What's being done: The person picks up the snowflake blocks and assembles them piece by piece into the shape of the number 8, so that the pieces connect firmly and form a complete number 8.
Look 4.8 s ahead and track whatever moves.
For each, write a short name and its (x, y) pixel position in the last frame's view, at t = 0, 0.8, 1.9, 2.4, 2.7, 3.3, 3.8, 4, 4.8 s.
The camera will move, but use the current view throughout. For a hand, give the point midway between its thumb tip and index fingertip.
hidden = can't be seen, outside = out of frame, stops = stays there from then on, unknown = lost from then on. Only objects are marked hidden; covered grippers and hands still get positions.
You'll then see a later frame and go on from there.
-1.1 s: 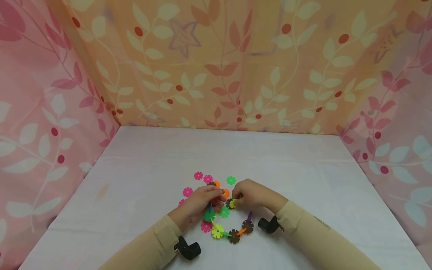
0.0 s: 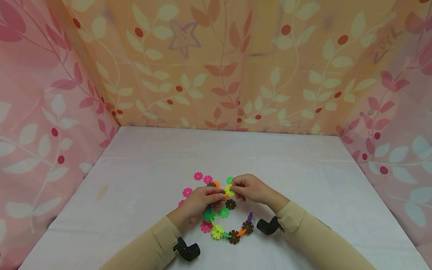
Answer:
yellow snowflake block: (229, 191) (227, 190) (211, 193) (214, 192) (214, 192) (209, 194) (208, 195) (208, 196) (207, 191)
green snowflake block: (229, 180) (229, 180) (228, 183) (221, 189) (221, 191) (215, 191) stops
pink snowflake block: hidden hidden hidden hidden hidden hidden (214, 187) (214, 186) (222, 183)
left hand: (224, 196) (224, 196) (212, 194) (214, 192) (215, 192) (210, 194) (206, 196) (206, 196) (211, 196)
right hand: (230, 193) (226, 192) (227, 185) (222, 194) (221, 194) (215, 195) (212, 193) (211, 191) (220, 186)

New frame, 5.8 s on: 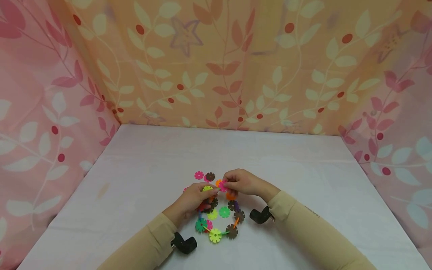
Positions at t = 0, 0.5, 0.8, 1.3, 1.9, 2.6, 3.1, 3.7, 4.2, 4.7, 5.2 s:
multicolored snowflake block chain: (215, 235) (223, 235) (227, 237) (228, 235) (228, 236) (228, 236) (228, 236) (229, 236) (232, 233) stops
yellow snowflake block: (207, 189) (209, 188) (208, 199) (198, 203) (198, 204) (200, 201) (201, 201) (203, 201) stops
pink snowflake block: (223, 186) (223, 185) (220, 186) (208, 190) (208, 191) (209, 187) (210, 187) (212, 187) stops
left hand: (218, 192) (220, 191) (218, 194) (207, 192) (207, 193) (209, 190) (209, 190) stops

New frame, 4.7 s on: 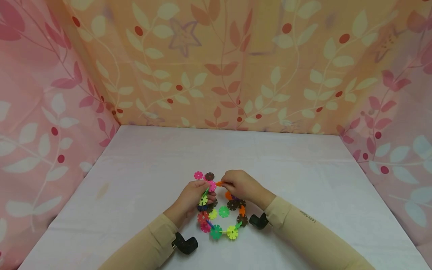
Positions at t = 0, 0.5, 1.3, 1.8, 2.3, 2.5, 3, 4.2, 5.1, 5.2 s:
yellow snowflake block: (203, 200) (204, 200) (207, 201) (203, 204) (200, 207) (200, 208) (202, 209) stops
green snowflake block: (207, 191) (208, 192) (209, 193) (208, 196) (204, 200) (204, 200) hidden hidden hidden hidden
pink snowflake block: (212, 186) (213, 187) (214, 186) (213, 190) (209, 195) (208, 195) (210, 194) hidden hidden hidden
brown snowflake block: (232, 205) (232, 205) (232, 205) (232, 205) (232, 204) (233, 204) (226, 188) (223, 188) (224, 184) (224, 184)
left hand: (211, 188) (212, 189) (213, 188) (213, 191) (213, 191) (213, 191) (217, 192) stops
right hand: (220, 187) (221, 188) (219, 188) (225, 195) (230, 207) (232, 206) (225, 191) (222, 189) stops

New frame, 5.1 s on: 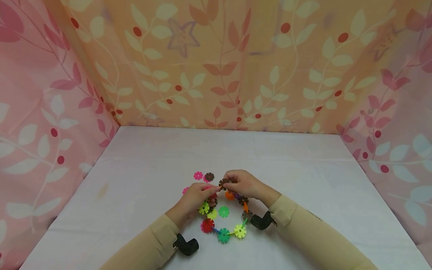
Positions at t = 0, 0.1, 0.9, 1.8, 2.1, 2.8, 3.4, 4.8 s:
multicolored snowflake block chain: (240, 231) (240, 231) (240, 231) (242, 231) (242, 230) (243, 225) (252, 230) (230, 218)
yellow snowflake block: (204, 208) (204, 208) (205, 210) (201, 220) (202, 220) (205, 219) (219, 206) hidden
brown snowflake block: (223, 184) (223, 185) (223, 185) (218, 193) (219, 193) (220, 191) (244, 193) hidden
left hand: (219, 192) (219, 193) (219, 195) (219, 193) (220, 195) (221, 193) (210, 194) (215, 210)
right hand: (222, 188) (222, 187) (223, 189) (231, 200) (229, 199) (226, 195) (247, 193) (232, 190)

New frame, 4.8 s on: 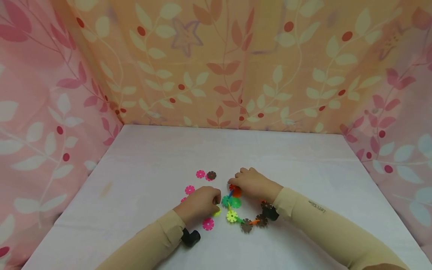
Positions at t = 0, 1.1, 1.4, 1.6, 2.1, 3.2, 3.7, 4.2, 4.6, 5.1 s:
multicolored snowflake block chain: (232, 216) (225, 207) (228, 207) (228, 206) (229, 202) (233, 201) (233, 202) (227, 198) (223, 196) (225, 194)
yellow snowflake block: hidden (262, 213) (263, 216) (264, 218) (264, 216) (267, 220) (265, 231) (259, 228) (252, 232) (252, 231)
green snowflake block: hidden (264, 222) (264, 225) (264, 227) (264, 226) (265, 228) (262, 239) (256, 236) (246, 240) (247, 238)
pink snowflake block: hidden (264, 231) (264, 235) (264, 236) (262, 235) (262, 237) (257, 248) (251, 244) (241, 246) (240, 244)
orange snowflake block: hidden (257, 237) (258, 241) (258, 242) (256, 240) (255, 241) (248, 248) (242, 245) (231, 245) (232, 244)
brown snowflake block: hidden (251, 241) (251, 246) (251, 246) (248, 243) (246, 244) (238, 248) (233, 247) (222, 243) (222, 242)
green snowflake block: (236, 202) (236, 202) (236, 202) (236, 202) (236, 202) (236, 202) (236, 202) (236, 202) (235, 203) (241, 181)
left hand: (217, 208) (227, 204) (231, 202) (230, 205) (228, 200) (231, 201) (230, 201) (232, 204) (229, 200) (233, 198)
right hand: (234, 188) (240, 193) (236, 193) (239, 194) (238, 190) (237, 195) (237, 198) (237, 195) (233, 212) (241, 187)

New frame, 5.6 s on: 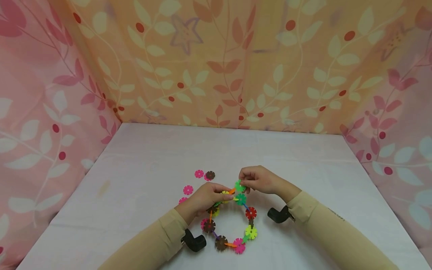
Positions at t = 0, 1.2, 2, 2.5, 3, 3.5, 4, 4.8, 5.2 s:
multicolored snowflake block chain: (226, 195) (227, 188) (241, 206) (238, 210) (237, 213) (238, 213) (238, 213) (241, 215) (242, 216)
yellow snowflake block: (251, 232) (257, 216) (278, 214) (275, 214) (274, 214) (274, 213) (274, 212) (275, 210) hidden
green snowflake block: (246, 239) (254, 224) hidden hidden hidden hidden hidden hidden hidden
pink snowflake block: (239, 245) (250, 232) (279, 234) hidden hidden hidden hidden hidden hidden
orange snowflake block: (230, 245) (244, 234) (274, 237) (274, 237) (274, 238) (275, 238) (274, 237) hidden hidden
brown snowflake block: (221, 242) (235, 235) (267, 243) (268, 244) (269, 245) (270, 244) (270, 244) (277, 243) (279, 241)
orange snowflake block: (232, 191) (233, 182) (241, 197) (238, 202) (236, 204) (238, 205) (238, 204) (239, 207) (239, 208)
green snowflake block: (240, 186) (237, 176) (241, 189) (236, 193) (234, 196) (235, 195) (234, 195) (234, 200) (233, 201)
brown snowflake block: hidden hidden (213, 201) (212, 200) (217, 195) (227, 191) (226, 192) (228, 196) (227, 198)
left hand: (233, 197) (236, 189) (213, 203) (212, 206) (215, 197) (226, 193) (227, 193) (228, 198) (227, 201)
right hand: (240, 186) (236, 179) (239, 190) (235, 194) (234, 197) (235, 197) (234, 196) (235, 200) (233, 202)

